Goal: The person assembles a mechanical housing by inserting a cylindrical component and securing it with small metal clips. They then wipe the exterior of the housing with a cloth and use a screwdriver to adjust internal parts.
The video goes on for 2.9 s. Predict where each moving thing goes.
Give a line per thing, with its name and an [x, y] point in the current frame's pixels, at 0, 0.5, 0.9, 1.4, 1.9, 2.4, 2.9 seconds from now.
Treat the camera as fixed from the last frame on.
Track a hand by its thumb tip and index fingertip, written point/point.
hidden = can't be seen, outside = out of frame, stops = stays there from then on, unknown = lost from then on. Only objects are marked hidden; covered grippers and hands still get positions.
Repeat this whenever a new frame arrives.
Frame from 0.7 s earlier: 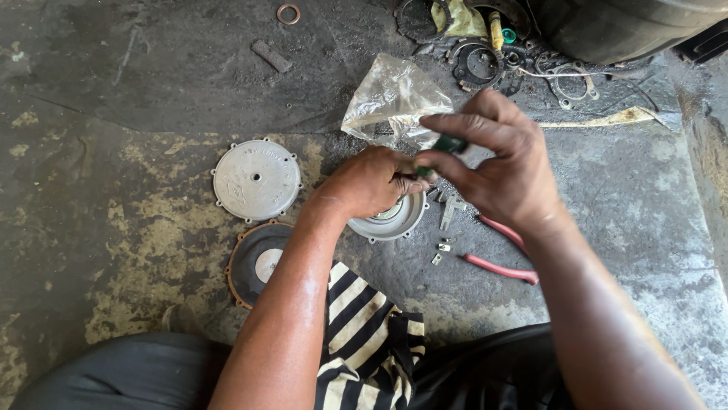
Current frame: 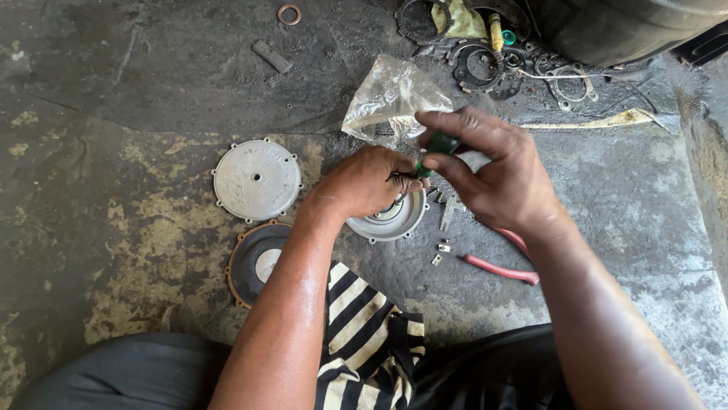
green-handled screwdriver: [431, 158] [433, 155] [430, 154] [425, 154] [436, 160] [436, 146] [428, 131]
round open metal housing: [387, 205] [388, 206] [385, 199] [385, 199] [385, 202] [385, 199] [399, 193]
left hand: [426, 189]/[420, 183] [421, 190]/[418, 188] [379, 234]/[386, 147] [374, 261]/[386, 160] [375, 262]/[388, 163] [379, 254]/[386, 156] [378, 236]/[390, 170]
right hand: [419, 166]/[414, 121] [419, 175]/[424, 122] [412, 160]/[424, 122] [412, 164]/[416, 115] [425, 169]/[430, 131] [415, 150]/[439, 93] [411, 140]/[441, 73]

